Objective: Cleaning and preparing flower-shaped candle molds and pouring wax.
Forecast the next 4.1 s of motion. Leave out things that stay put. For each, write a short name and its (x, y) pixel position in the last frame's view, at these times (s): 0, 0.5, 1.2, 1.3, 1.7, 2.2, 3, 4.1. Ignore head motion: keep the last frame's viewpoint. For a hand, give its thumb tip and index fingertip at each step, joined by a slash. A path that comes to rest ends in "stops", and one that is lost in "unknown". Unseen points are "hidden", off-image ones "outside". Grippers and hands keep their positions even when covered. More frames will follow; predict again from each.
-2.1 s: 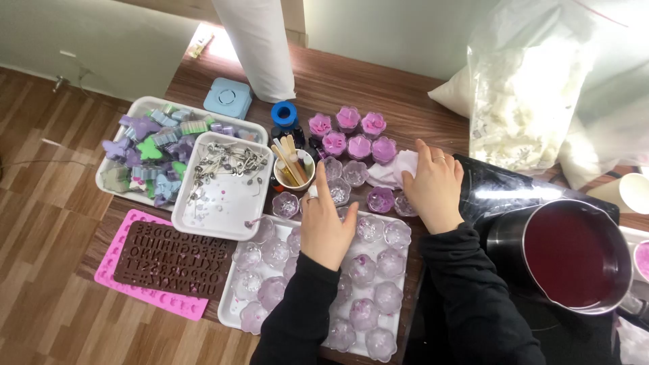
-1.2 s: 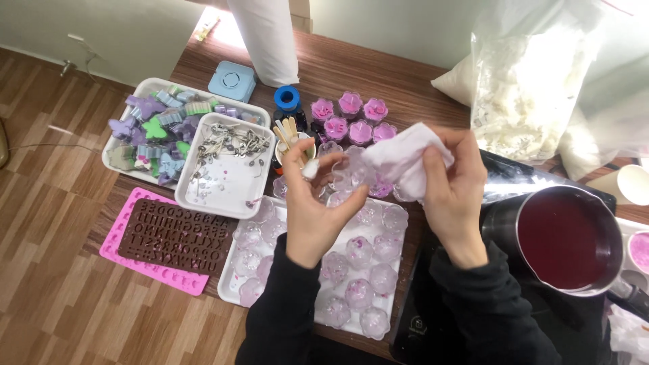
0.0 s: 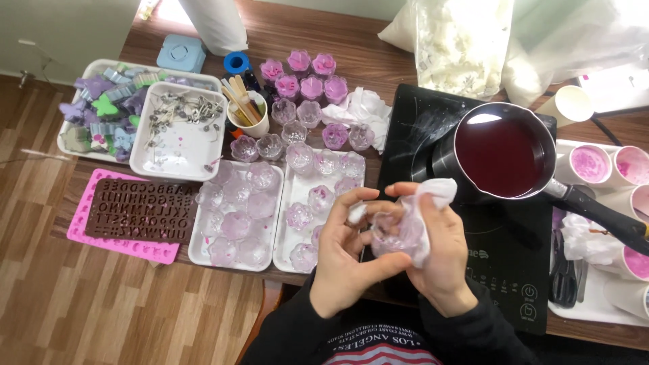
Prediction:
clear flower-shaped mold: (390, 233) (391, 225) (398, 245) (401, 246) (404, 238) (406, 242) (407, 241) (386, 234)
pink-stained white tissue: (426, 211) (439, 219) (422, 266) (423, 266) (438, 242) (437, 247) (433, 232) (420, 233)
left hand: (406, 261)/(377, 192) (409, 244)/(386, 187) (412, 274)/(406, 216) (419, 273)/(407, 218) (422, 265)/(400, 208) (412, 263)/(403, 211) (444, 265)/(406, 218) (351, 203)/(394, 224)
right hand: (432, 196)/(400, 190) (439, 210)/(440, 195) (410, 259)/(405, 256) (415, 252)/(407, 256) (471, 208)/(441, 225) (446, 246)/(431, 236) (450, 221)/(431, 215) (449, 236)/(423, 214)

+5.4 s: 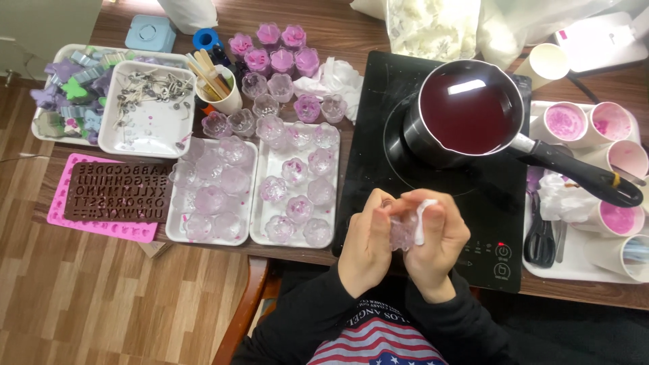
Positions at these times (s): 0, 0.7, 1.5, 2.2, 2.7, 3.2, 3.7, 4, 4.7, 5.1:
clear flower-shaped mold: (403, 230) (413, 229) (376, 181) (375, 165) stops
pink-stained white tissue: (423, 217) (430, 216) (420, 210) (400, 211) (379, 209) (380, 208) (374, 189) (329, 126) (325, 77) (334, 72)
left hand: (377, 209)/(394, 215) (421, 259)/(405, 217) (389, 195)/(368, 168) (382, 219)/(380, 202) (338, 211)/(329, 185) (381, 226)/(376, 194) (373, 199)/(374, 166) (331, 136)/(321, 107) (311, 86)/(314, 89) (303, 55)/(309, 9)
right hand: (434, 208)/(409, 198) (446, 196)/(418, 199) (428, 209)/(438, 186) (400, 222)/(418, 208) (411, 218)/(409, 211) (394, 223)/(397, 190) (392, 192)/(395, 177) (356, 130)/(356, 118) (334, 103)/(331, 100) (341, 55)/(323, 36)

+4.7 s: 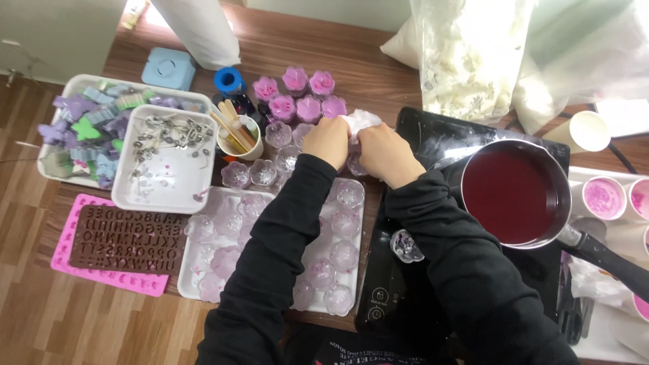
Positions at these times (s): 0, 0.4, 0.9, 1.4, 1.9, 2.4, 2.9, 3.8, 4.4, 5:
pink-stained white tissue: (359, 124) (372, 130) stops
white paper towel: (596, 284) (596, 284) (596, 284) (596, 284) (619, 315) (525, 336) (449, 309) (441, 339) (484, 313) (438, 325)
pink-tinted clear flower mold: (305, 252) (305, 252) (305, 252) (305, 252) (305, 252) (305, 252) (305, 252) (305, 252) (309, 249) (408, 319)
left hand: (342, 131)/(345, 134) (356, 131)/(371, 86) (601, 356)/outside (587, 323)/(602, 296) (616, 349)/(606, 273) (500, 345)/(498, 329) (446, 339)/(442, 315) outside/(446, 339) (315, 265)/(309, 223) (422, 350)/(414, 288)
right hand: (367, 153)/(364, 147) (403, 141)/(384, 117) (622, 338)/(629, 310) (593, 317)/(598, 297) (633, 352)/(626, 336) (536, 347)/(539, 302) (464, 327)/(447, 289) (446, 346)/(439, 302) (524, 320)/(499, 288) (462, 341)/(453, 284)

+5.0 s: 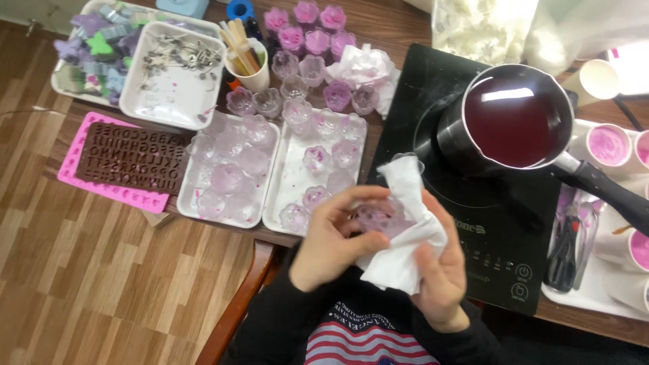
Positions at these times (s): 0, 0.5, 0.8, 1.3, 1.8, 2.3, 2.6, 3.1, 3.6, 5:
white paper towel: (408, 233) (451, 237) (436, 239) (459, 236) (461, 228) (446, 221) (451, 216) (457, 213) (448, 210) (378, 235)
pink-tinted clear flower mold: (377, 219) (424, 251) (406, 226) (433, 241) (427, 237) (419, 232) (415, 230) (436, 236) (432, 235) (358, 206)
left hand: (387, 242)/(386, 193) (439, 281)/(425, 199) (430, 253)/(399, 178) (454, 273)/(413, 184) (450, 252)/(413, 179) (439, 240)/(418, 202) (384, 206)/(400, 194) (456, 259)/(417, 209) (411, 222)/(428, 215) (380, 225)/(350, 182)
right hand: (428, 243)/(426, 197) (457, 239)/(453, 224) (473, 239)/(461, 212) (459, 260)/(443, 218) (484, 239)/(434, 207) (446, 229)/(431, 199) (470, 218)/(454, 191) (494, 225)/(444, 202) (469, 216)/(412, 202) (398, 205)/(369, 219)

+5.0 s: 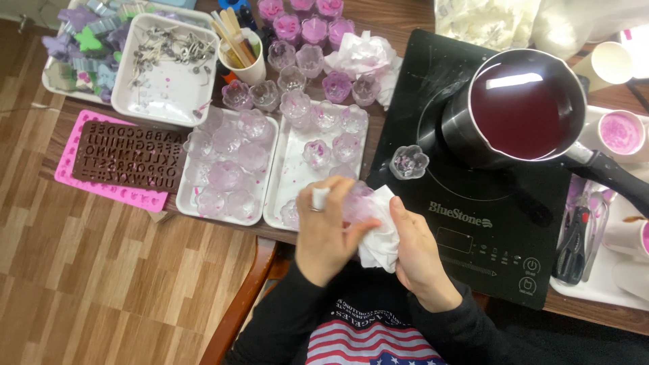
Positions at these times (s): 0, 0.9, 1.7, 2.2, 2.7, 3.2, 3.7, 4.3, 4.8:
white paper towel: (379, 231) (411, 225) (426, 251) (524, 251) (600, 286) (579, 244) (567, 231) (573, 237) (584, 242)
pink-tinted clear flower mold: (357, 203) (294, 168) (301, 163) (307, 159) stops
clear flower mold with magenta wax flecks: (317, 153) (317, 153) (323, 153) (540, 229) (631, 254) (635, 251) (648, 252) (647, 252) (632, 244)
left hand: (380, 222)/(348, 178) (304, 180)/(287, 150) (330, 168)/(315, 140) (514, 265)/(505, 206) (600, 286)/(590, 239) (596, 275)/(595, 235) (608, 278)/(607, 237) (604, 278)/(604, 236) (592, 271)/(590, 227)
right hand: (399, 199)/(370, 214) (435, 205)/(410, 203) (426, 230)/(412, 234) (492, 234)/(496, 223) (599, 255)/(597, 252) (580, 231)/(585, 223) (569, 227)/(578, 223) (571, 229)/(581, 232) (581, 234)/(595, 232)

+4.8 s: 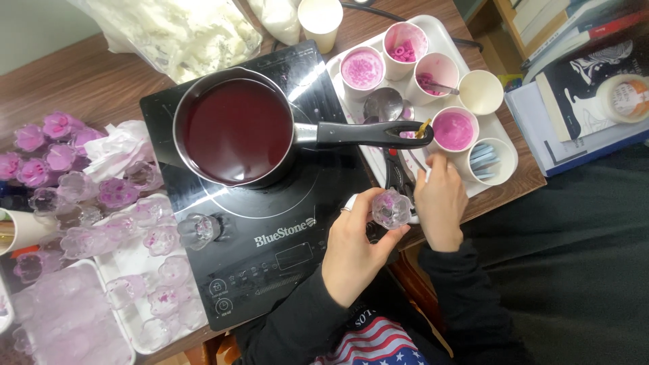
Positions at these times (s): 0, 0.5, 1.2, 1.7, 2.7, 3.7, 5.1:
white paper towel: (427, 175) (432, 185) (385, 207) (296, 160) (280, 163) (293, 168) hidden
clear flower mold with magenta wax flecks: (390, 209) (368, 212) (242, 197) (158, 125) (197, 115) (193, 116) (200, 101)
wax-coated metal spoon: (416, 150) (418, 151) (314, 140) (198, 139) (203, 137) (213, 133) (198, 117)
left hand: (406, 228)/(383, 192) (386, 230)/(363, 193) (249, 238)/(238, 158) (116, 107)/(169, 98) (163, 74)/(204, 99) (154, 73)/(201, 97) (176, 56)/(207, 87)
right hand: (420, 170)/(429, 161) (430, 177)/(435, 177) (360, 171)/(360, 152) (283, 156)/(238, 136) (255, 153)/(224, 128) (252, 144)/(233, 135) (274, 146)/(221, 115)

